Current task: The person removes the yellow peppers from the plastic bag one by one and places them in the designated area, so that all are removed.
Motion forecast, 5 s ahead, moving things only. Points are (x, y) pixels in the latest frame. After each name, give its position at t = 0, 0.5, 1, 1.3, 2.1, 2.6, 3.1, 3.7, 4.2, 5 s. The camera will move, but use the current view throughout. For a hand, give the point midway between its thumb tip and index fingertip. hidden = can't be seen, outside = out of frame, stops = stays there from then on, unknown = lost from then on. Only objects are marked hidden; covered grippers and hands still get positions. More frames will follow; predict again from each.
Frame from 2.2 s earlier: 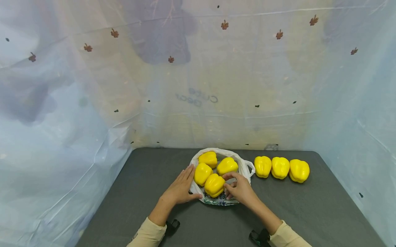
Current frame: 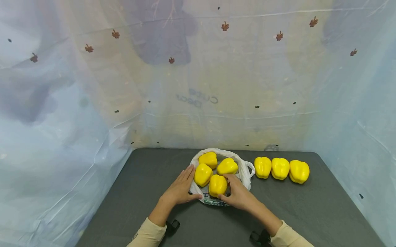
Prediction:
yellow bell pepper: (218, 186) (221, 187) (231, 183) (238, 183) (257, 184) (263, 187) (264, 188) stops
right hand: (218, 186) (222, 187) (232, 184) (240, 184) (259, 185) (264, 188) (265, 189) (266, 189) (263, 183) (246, 173)

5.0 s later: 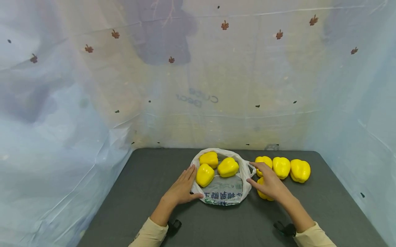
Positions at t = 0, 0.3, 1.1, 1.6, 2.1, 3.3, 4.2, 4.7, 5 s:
yellow bell pepper: (228, 167) (228, 167) (228, 167) (227, 167) (227, 166) (228, 168) (230, 170) (233, 172) (236, 174)
right hand: (247, 172) (238, 171) (229, 168) (227, 167) (226, 166) (228, 168) (231, 171) (234, 173) (237, 175)

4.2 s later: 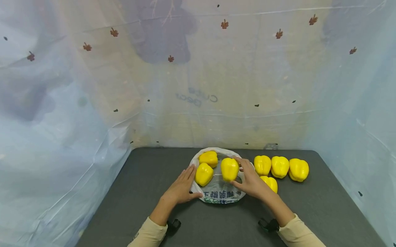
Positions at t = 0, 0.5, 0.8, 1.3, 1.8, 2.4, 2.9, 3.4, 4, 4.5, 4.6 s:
yellow bell pepper: (230, 169) (233, 172) (236, 174) (243, 174) (254, 174) (266, 174) (276, 176) (287, 179) (289, 186) (288, 189) (288, 189)
right hand: (230, 170) (233, 173) (237, 175) (245, 176) (256, 176) (268, 176) (277, 177) (288, 180) (291, 188) (289, 190) (289, 190)

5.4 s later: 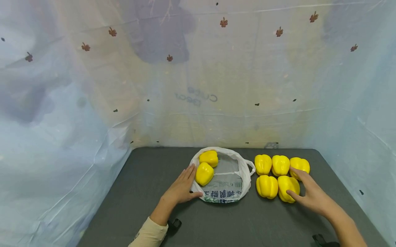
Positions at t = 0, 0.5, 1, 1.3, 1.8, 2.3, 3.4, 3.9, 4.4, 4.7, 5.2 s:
right hand: (286, 181) (271, 177) (254, 176) (246, 175) (233, 176) (222, 176) (207, 176) (206, 176) stops

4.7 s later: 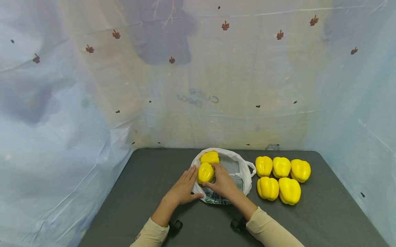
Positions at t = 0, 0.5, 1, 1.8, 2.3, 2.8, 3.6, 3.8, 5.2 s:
yellow bell pepper: (206, 174) (207, 174) (210, 175) (219, 172) (228, 171) (239, 169) (259, 170) (263, 169) (301, 173)
right hand: (205, 175) (206, 174) (210, 176) (220, 174) (229, 172) (241, 170) (260, 171) (265, 171) (303, 176)

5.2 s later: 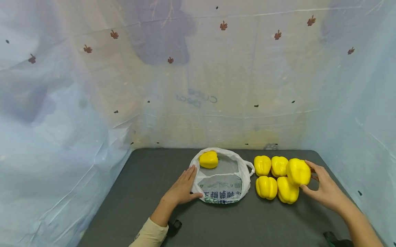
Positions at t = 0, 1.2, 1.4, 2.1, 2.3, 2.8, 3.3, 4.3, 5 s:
yellow bell pepper: (299, 172) (310, 188) (309, 190) stops
right hand: (301, 175) (312, 189) (310, 191) (310, 191) (310, 191) (306, 183) (287, 175) (243, 171) (223, 169)

